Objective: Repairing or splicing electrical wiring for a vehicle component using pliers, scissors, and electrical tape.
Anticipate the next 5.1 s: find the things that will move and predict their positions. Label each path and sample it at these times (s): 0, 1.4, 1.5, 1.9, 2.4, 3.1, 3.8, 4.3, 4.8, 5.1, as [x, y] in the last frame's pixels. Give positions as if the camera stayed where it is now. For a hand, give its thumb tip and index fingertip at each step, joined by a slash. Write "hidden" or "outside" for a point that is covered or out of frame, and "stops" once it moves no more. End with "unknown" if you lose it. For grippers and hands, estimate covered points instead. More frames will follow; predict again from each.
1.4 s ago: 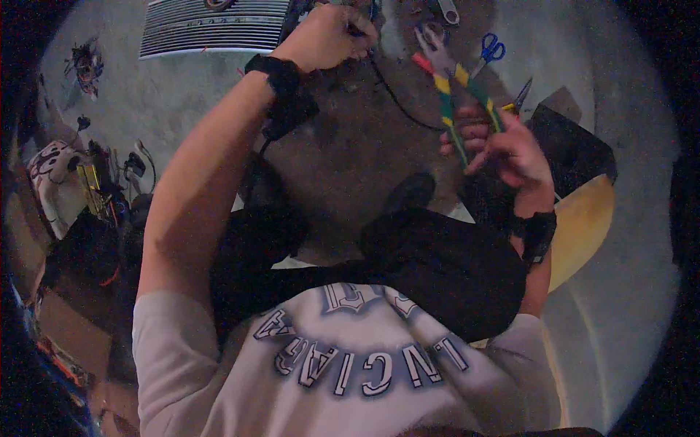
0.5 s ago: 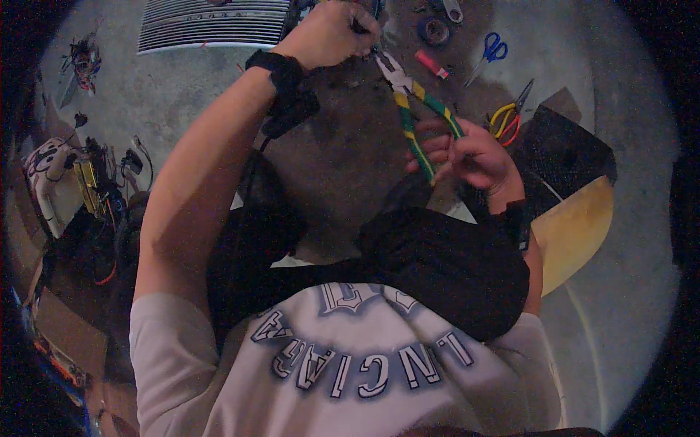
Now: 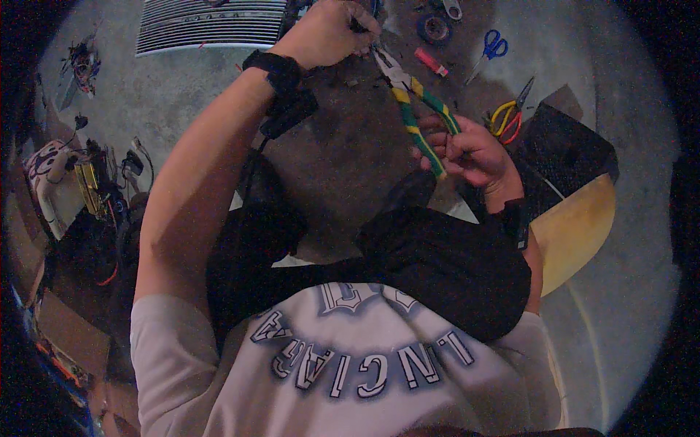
green and yellow combination pliers: [412, 98] [427, 86] [429, 94] [416, 105] [412, 101] [412, 101] [412, 97] [412, 107] [411, 103] [411, 100]
right hand: [455, 151]/[420, 122] [476, 127]/[467, 93] [479, 131]/[463, 97] [458, 156]/[431, 135] [452, 152]/[424, 132] [453, 157]/[422, 130] [440, 143]/[422, 124] [447, 156]/[429, 135] [447, 160]/[423, 140] [449, 159]/[420, 137]

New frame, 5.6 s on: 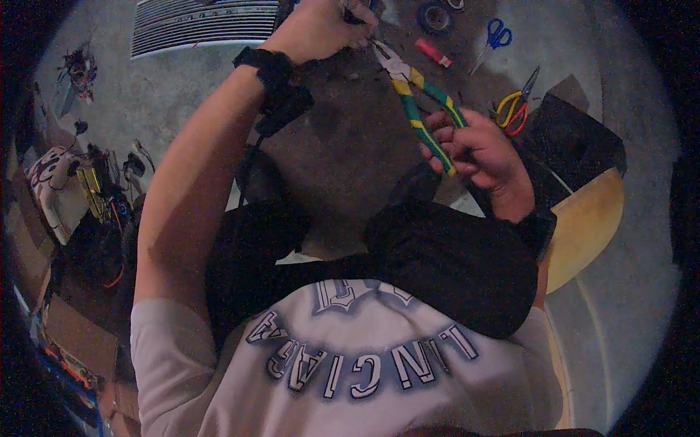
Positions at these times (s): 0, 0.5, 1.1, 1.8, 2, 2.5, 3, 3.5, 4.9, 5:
right hand: [453, 147]/[428, 123] [464, 126]/[460, 99] [457, 153]/[435, 135] [458, 148]/[430, 131] [462, 152]/[431, 125] [461, 152]/[429, 125] [460, 151]/[428, 125] [457, 153]/[424, 127] [451, 149]/[423, 126] [451, 148]/[424, 127]

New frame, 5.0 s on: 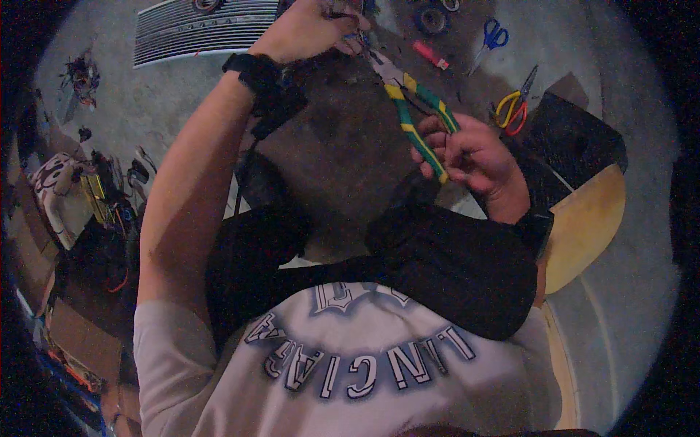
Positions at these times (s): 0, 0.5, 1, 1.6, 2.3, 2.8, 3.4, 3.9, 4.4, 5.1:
green and yellow combination pliers: [407, 93] [407, 95] [414, 95] [439, 72] [454, 57] [480, 58] stops
black electrical cable with spliced wires: [364, 48] [363, 51] [365, 57] [347, 46] [363, 34] [389, 32] [402, 17] [400, 14] [394, 11] [385, 20]
left hand: [354, 24]/[364, 27] [351, 37]/[366, 34] [351, 39]/[366, 35] [336, 42]/[337, 25] [350, 28]/[351, 13] [370, 21]/[372, 6] [387, 10]/outside [385, 7]/outside [374, 4]/outside [375, 20]/[370, 20]
right hand: [450, 150]/[423, 129] [437, 144]/[421, 130] [445, 134]/[437, 120] [454, 123]/[455, 95] [470, 97]/[478, 70] [461, 64]/[477, 36] [392, 24]/[390, 19] [389, 21]/[390, 17] [385, 24]/[384, 13] [378, 27]/[380, 18]

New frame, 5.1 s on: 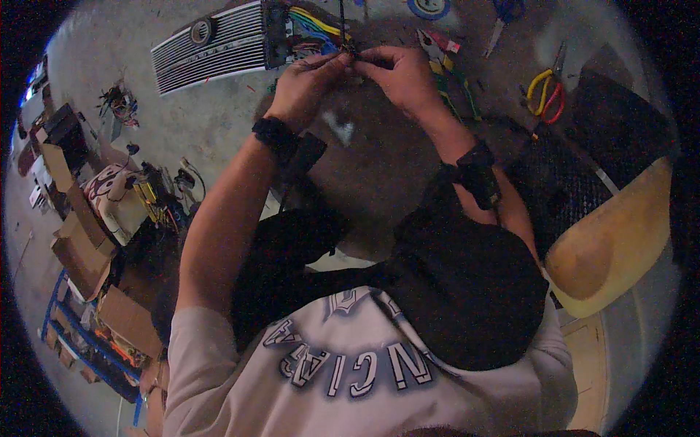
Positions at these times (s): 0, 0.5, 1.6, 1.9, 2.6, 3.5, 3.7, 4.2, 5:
black electrical cable with spliced wires: [363, 58] [367, 69] [382, 82] [382, 82] [389, 82] [402, 82] [404, 80] [397, 81] [394, 83]
left hand: [346, 62]/[350, 61] [348, 53]/[352, 57] [363, 73]/[371, 66] [360, 72]/[370, 70] [364, 70]/[371, 66] [380, 61]/[384, 54] [381, 64]/[386, 57] [376, 65]/[380, 58] [369, 62]/[376, 62]
right hand: [359, 65]/[363, 55] [370, 79]/[375, 67] [411, 103]/[413, 94] [409, 101]/[410, 92] [413, 101]/[415, 94] [416, 97]/[417, 87] [416, 96]/[416, 87] [413, 96]/[414, 90] [418, 99]/[420, 88]

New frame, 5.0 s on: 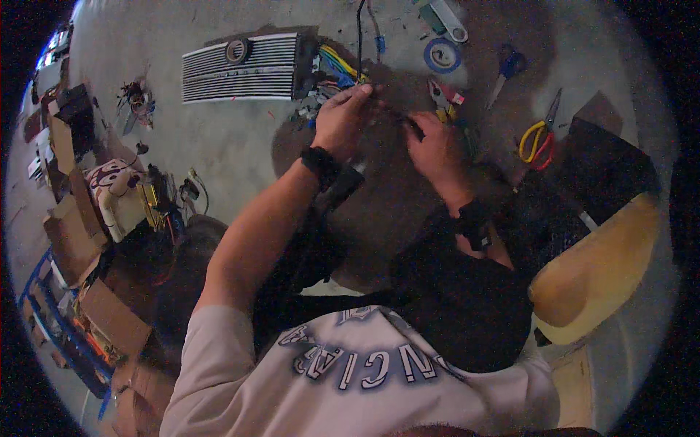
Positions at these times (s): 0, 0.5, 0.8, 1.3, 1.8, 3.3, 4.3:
black electrical cable with spliced wires: [388, 109] [390, 114] [391, 120] [395, 127] [388, 125] [375, 116] [382, 115]
small piece of blue tape: [382, 44] [382, 44] [382, 44] [382, 44] [382, 44] [407, 82] [417, 94]
left hand: [368, 90]/[374, 90] [366, 92]/[372, 92] [371, 95]/[376, 93] [381, 100]/[381, 94] [371, 114]/[374, 106] [342, 104]/[349, 100] [366, 98]/[365, 100]
right hand: [408, 125]/[411, 115] [419, 125]/[420, 114] [424, 126]/[428, 117] [442, 107]/[445, 98] [403, 59]/[401, 48] [416, 87]/[418, 81] [407, 136]/[410, 130]

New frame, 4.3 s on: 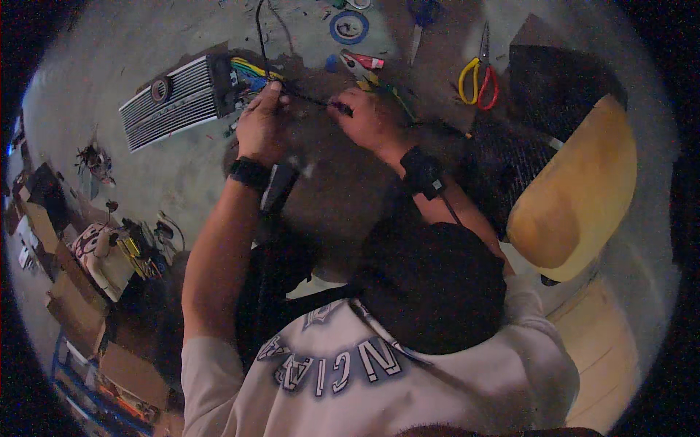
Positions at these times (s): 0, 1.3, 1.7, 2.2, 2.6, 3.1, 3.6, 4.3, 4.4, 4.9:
green and yellow combination pliers: [373, 85] [410, 68] [410, 69] [390, 82] stops
blue-handled scissors: [421, 21] [421, 21] [421, 21] [421, 21] [420, 8] hidden hidden [461, 31] [476, 33] [460, 57]
left hand: [277, 86]/[279, 87] [278, 89]/[283, 88] [280, 95]/[284, 96] [342, 117]/[342, 116] [352, 135]/[347, 132] [373, 154]/[370, 151] [392, 135]/[385, 130] [392, 80]/[386, 76] [402, 71]/[391, 65] [353, 8]/[364, 15]
right hand: [333, 107]/[336, 99] [397, 81]/[421, 60] [401, 77]/[421, 65] [397, 44]/[408, 27] [423, 10]/outside outside [438, 0]/outside [476, 30]/[455, 16] [481, 26]/[458, 13] [401, 30]/[382, 16]

